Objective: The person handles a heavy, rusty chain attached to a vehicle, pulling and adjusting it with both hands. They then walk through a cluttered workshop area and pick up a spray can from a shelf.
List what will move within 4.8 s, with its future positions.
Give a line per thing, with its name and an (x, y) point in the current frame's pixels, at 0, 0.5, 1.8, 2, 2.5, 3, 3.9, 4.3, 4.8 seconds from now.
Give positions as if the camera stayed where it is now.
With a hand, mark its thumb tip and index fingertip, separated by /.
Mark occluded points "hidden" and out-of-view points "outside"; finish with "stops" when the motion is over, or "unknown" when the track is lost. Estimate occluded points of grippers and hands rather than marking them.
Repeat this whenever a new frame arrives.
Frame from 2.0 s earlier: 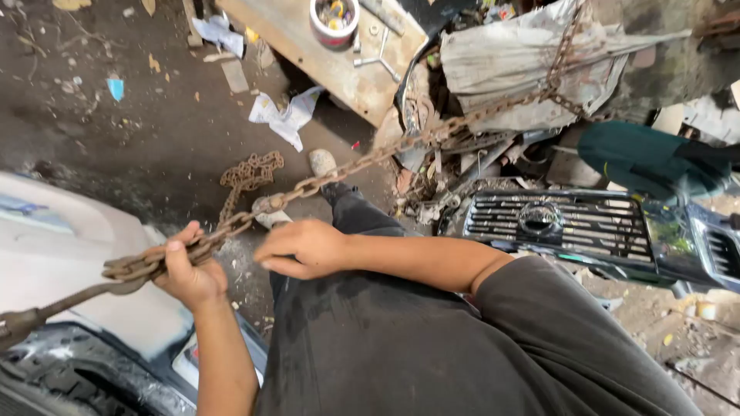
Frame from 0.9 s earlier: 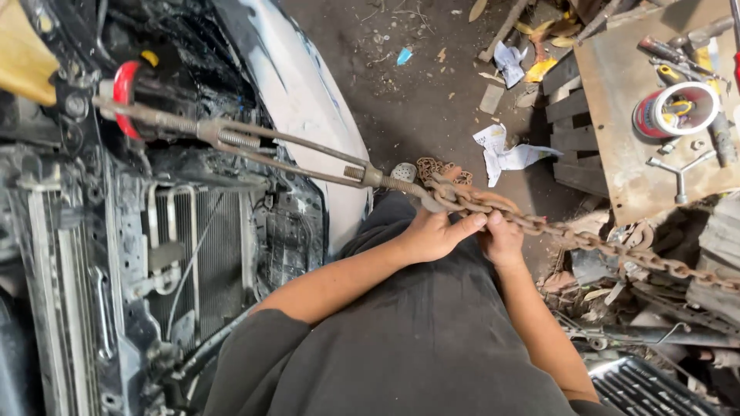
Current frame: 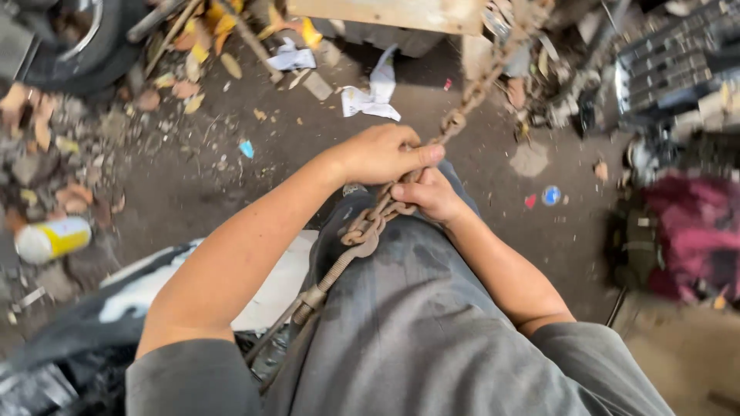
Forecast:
rusty metal chain: (419, 171) (364, 178) (410, 198) (397, 201) (406, 210) (418, 184) (416, 221) (435, 234) (428, 238)
long metal turnbuckle: (277, 341) (304, 287) (355, 290) (325, 310) (326, 314) (324, 314) (329, 328) (333, 354) (330, 346)
left hand: (439, 154)/(420, 157) (393, 129)/(388, 146) (406, 183)/(418, 183) (402, 176)/(413, 184) (406, 185)/(416, 200) (404, 182)/(409, 198) (417, 192)/(426, 211) (428, 208)/(442, 222) (413, 275)/(433, 231)
right hand: (399, 191)/(387, 179) (386, 236)/(380, 213) (411, 229)/(422, 225) (407, 217)/(415, 212) (390, 318)/(404, 276) (377, 322)/(377, 302) (388, 339)/(386, 321) (431, 354)/(409, 325) (408, 350)/(399, 332)

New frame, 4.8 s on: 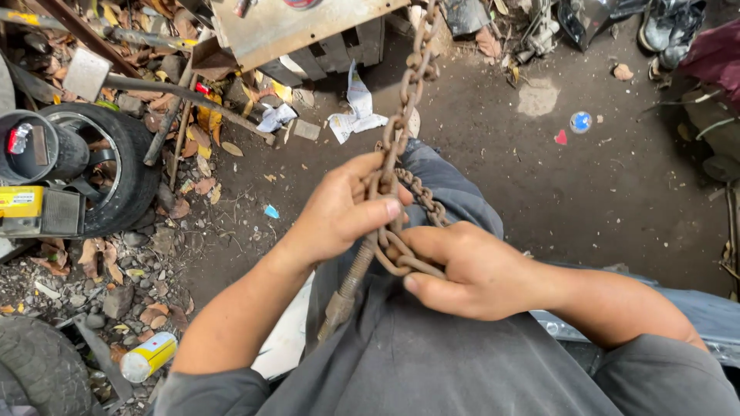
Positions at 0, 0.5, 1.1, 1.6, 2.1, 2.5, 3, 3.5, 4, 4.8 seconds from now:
rusty metal chain: (391, 162) (384, 168) (366, 147) (334, 59) (335, 152) (327, 120) (339, 80) (348, 91) (383, 71) (363, 139)
long metal turnbuckle: (338, 310) (329, 300) (314, 299) (275, 312) (267, 323) (260, 334) (279, 329) (301, 286) (326, 232) (319, 260)
left hand: (393, 205)/(404, 160) (380, 193)/(387, 158) (364, 190)/(373, 149) (339, 169)/(371, 155) (311, 166)/(303, 166) (358, 187)/(386, 176) (307, 168)/(305, 172) (328, 128)/(325, 119) (337, 141)/(340, 141) (351, 151)/(343, 143)
right hand: (420, 283)/(406, 270) (395, 293)/(399, 278) (371, 252)/(395, 256) (311, 181)/(339, 179) (334, 147)/(374, 136) (345, 100)/(369, 83) (293, 86)/(340, 73) (334, 85)/(355, 82) outside (385, 130)/(359, 140)

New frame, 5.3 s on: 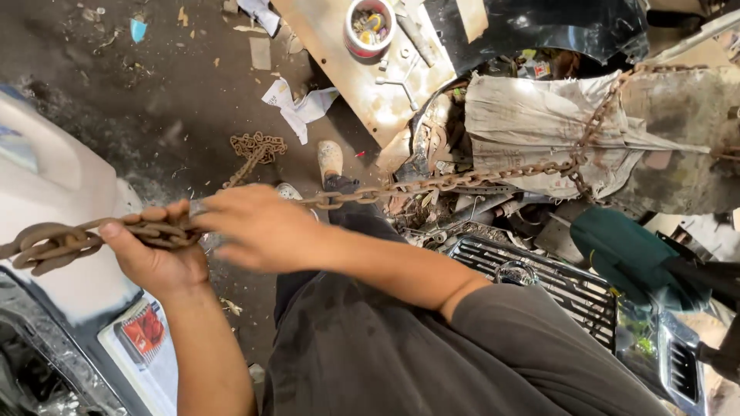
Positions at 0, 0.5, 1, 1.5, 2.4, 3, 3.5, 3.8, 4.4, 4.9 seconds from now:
rusty metal chain: (295, 202) (232, 222) (235, 214) (232, 221) (249, 219) (230, 208) (195, 201) (200, 207) (202, 211) (202, 218)
long metal turnbuckle: (6, 250) outside outside outside outside outside outside (10, 222) outside outside
short steel bolt: (384, 61) (393, 87) (401, 109) (286, 259) (314, 188) (284, 115) hidden hidden hidden hidden
left hand: (101, 234)/(134, 220) (125, 242)/(143, 224) (119, 224)/(158, 212) (120, 222)/(163, 216) (143, 216)/(158, 199) (184, 189)/(202, 187) (175, 195)/(204, 188) (181, 198)/(203, 189) (195, 197)/(205, 190) (197, 216)/(216, 225)
right hand: (223, 258)/(202, 217) (372, 58)/(376, 42) (400, 102)/(396, 99) (292, 263)/(261, 242) (296, 213)/(284, 202) (271, 152)/(262, 127) (151, 172)/(129, 186) (161, 202)/(148, 214) (147, 213)/(147, 204) (147, 221)/(144, 216)

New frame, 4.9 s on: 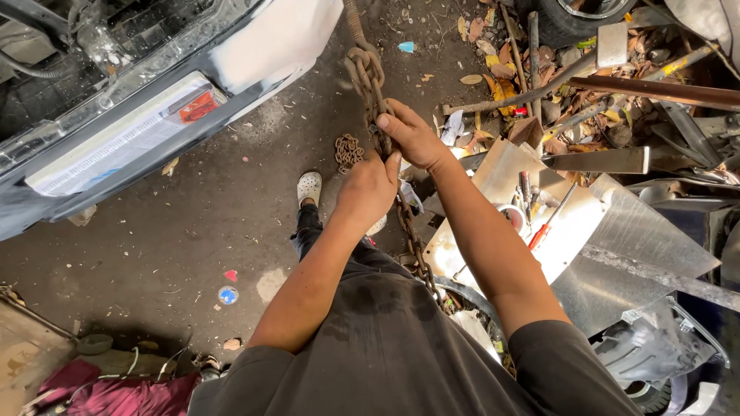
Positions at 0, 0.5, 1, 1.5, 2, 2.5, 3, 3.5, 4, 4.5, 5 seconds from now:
rusty metal chain: (387, 156) (389, 167) (383, 166) (388, 171) (398, 178) (403, 229) (385, 249) (379, 265) (436, 308) (431, 278) (478, 368)
long metal turnbuckle: (351, 16) (349, 16) (347, 14) (352, 24) (354, 9) (387, 51) (403, 75) (419, 101) (437, 129) (401, 26) (517, 189)
left hand: (397, 155)/(379, 166) (396, 185)/(385, 183) (393, 192)/(377, 191) (396, 187)/(393, 182) (408, 189)/(404, 186) (394, 197)/(390, 222) (382, 208)/(364, 230) (370, 191)/(357, 216) (386, 215)/(373, 216) (441, 370)/(451, 346) (463, 381)/(463, 356)
right hand: (380, 119)/(369, 111) (374, 123)/(377, 122) (377, 122)/(370, 106) (379, 121)/(377, 118) (442, 198)/(430, 191) (385, 269)/(407, 241) (351, 265)/(368, 249) (365, 309)/(376, 305) (444, 397)/(463, 391) (450, 381)/(467, 375) (447, 373)/(455, 368)

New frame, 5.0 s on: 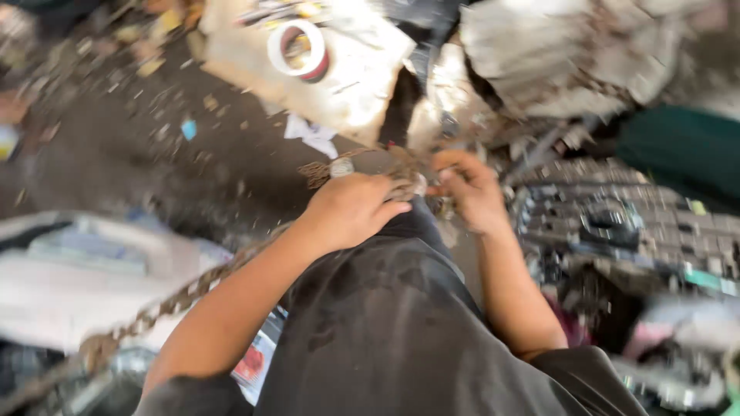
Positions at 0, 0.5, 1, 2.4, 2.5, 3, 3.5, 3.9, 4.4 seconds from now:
rusty metal chain: (399, 179) (390, 207) (436, 209) (428, 201) (421, 204) (406, 177) (479, 134) (527, 112) (486, 127)
long metal turnbuckle: (29, 393) (126, 260) hidden hidden hidden (73, 356) hidden hidden hidden
left hand: (406, 209)/(384, 199) (407, 251)/(377, 242) (408, 237)/(379, 231) (383, 185)/(385, 179) (373, 191)/(376, 189) (334, 239)/(319, 217) (461, 159)/(444, 124) (532, 127)/(514, 128) (507, 119)/(484, 127)
right hand: (442, 173)/(437, 161) (383, 183)/(388, 166) (559, 157)/(557, 168) (597, 115)/(608, 130) (580, 136)/(591, 149) (540, 95)/(554, 106) (537, 92)/(534, 105) (536, 109)/(552, 105) (518, 162)/(517, 154)

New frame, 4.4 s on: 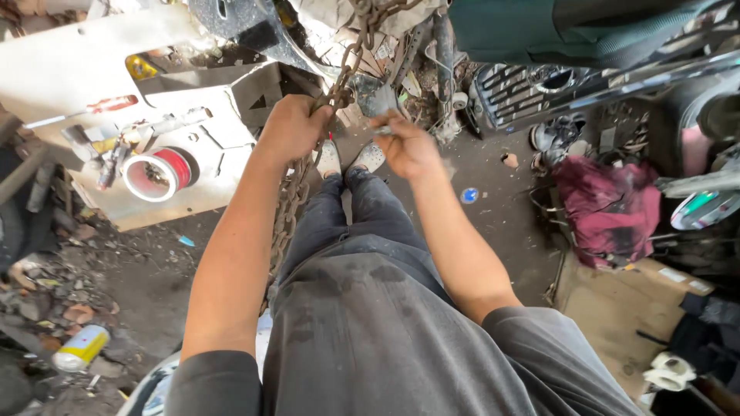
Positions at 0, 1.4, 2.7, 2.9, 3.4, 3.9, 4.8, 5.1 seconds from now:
rusty metal chain: (318, 133) (334, 109) (332, 118) (321, 149) (314, 163) (311, 161) (318, 173) (311, 169)
left hand: (329, 111)/(319, 132) (333, 108)/(324, 104) (328, 113)/(319, 108) (329, 111)/(320, 110) (331, 110)/(326, 108) (331, 109)/(327, 106) (338, 110)/(338, 109) (332, 108)/(335, 104)
right hand: (392, 120)/(387, 112) (348, 101)/(338, 101) (348, 109)/(338, 103) (364, 130)/(357, 128) (327, 153)/(322, 154) (311, 157)/(295, 163) (328, 142)/(312, 143) (320, 159)/(310, 138)

